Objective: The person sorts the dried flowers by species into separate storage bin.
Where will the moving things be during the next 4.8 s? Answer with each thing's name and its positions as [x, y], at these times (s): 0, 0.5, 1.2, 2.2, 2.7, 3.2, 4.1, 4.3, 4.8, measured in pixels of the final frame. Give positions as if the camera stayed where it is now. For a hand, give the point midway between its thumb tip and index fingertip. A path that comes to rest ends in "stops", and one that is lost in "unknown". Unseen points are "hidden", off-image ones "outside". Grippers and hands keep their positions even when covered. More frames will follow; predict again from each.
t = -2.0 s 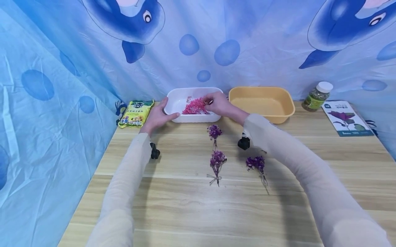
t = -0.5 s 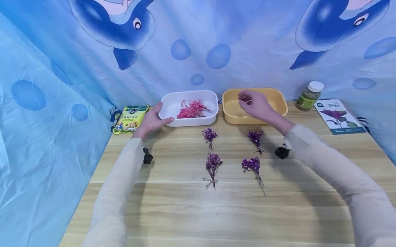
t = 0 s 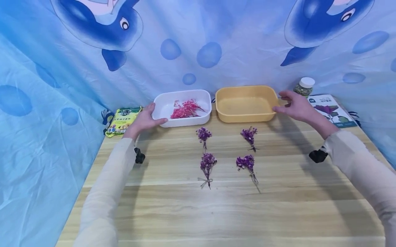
purple dried flower bunch: [204, 136] [204, 136] [204, 136] [204, 136] [205, 135] [207, 135] [219, 124] [223, 119] [232, 104]
left hand: [156, 110] [154, 109] [185, 133] [201, 134] [203, 135] [203, 134] [216, 124] [221, 118] [230, 103]

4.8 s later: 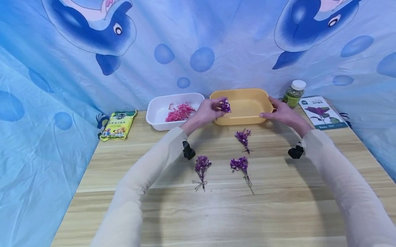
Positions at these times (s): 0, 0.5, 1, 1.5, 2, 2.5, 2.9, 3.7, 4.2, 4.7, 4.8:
purple dried flower bunch: [225, 106] [229, 101] [234, 103] [238, 114] stops
purple dried flower bunch: [243, 138] [243, 138] [243, 138] [243, 138] [243, 138] [243, 138] [245, 136] [247, 136] [242, 133] [240, 120] [239, 117]
left hand: [223, 105] [227, 101] [231, 102] [232, 102] [234, 121] [237, 133] [243, 134] [241, 138] [238, 134] [234, 120] [234, 117]

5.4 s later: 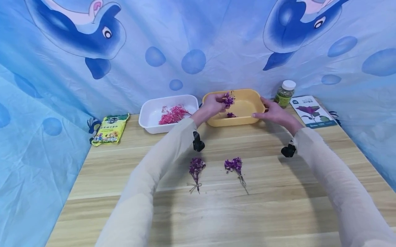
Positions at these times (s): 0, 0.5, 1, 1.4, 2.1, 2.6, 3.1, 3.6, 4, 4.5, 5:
purple dried flower bunch: [228, 101] [227, 102] [223, 112] [219, 111] stops
purple dried flower bunch with twine bow: [197, 169] [197, 169] [197, 169] [197, 169] [197, 169] [197, 169] [197, 169] [196, 168] [195, 166] [195, 163] [201, 151]
left hand: [223, 100] [221, 102] [219, 102] [217, 101] [203, 127] [191, 154] [191, 166] [193, 167] [191, 166] [192, 163] [198, 151]

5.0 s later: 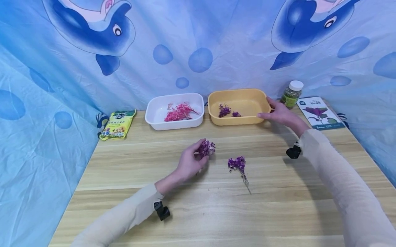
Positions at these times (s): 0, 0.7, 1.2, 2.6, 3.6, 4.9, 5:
purple dried flower bunch with twine bow: [206, 149] [221, 118] [238, 101] [251, 95] [257, 102] [255, 112] [255, 112]
left hand: [203, 149] [218, 118] [236, 99] [250, 92] [255, 101] [242, 120] [239, 128]

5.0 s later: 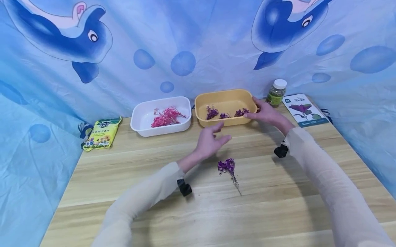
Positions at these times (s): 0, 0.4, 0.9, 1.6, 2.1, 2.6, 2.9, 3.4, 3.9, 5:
purple dried flower bunch with long stem: [228, 167] [228, 167] [228, 167] [227, 164] [223, 162] [223, 147] [224, 139] [222, 126] [223, 111] [225, 89]
left hand: [225, 129] [226, 158] [231, 164] [226, 166] [224, 164] [224, 148] [225, 141] [220, 125] [224, 110] [228, 87]

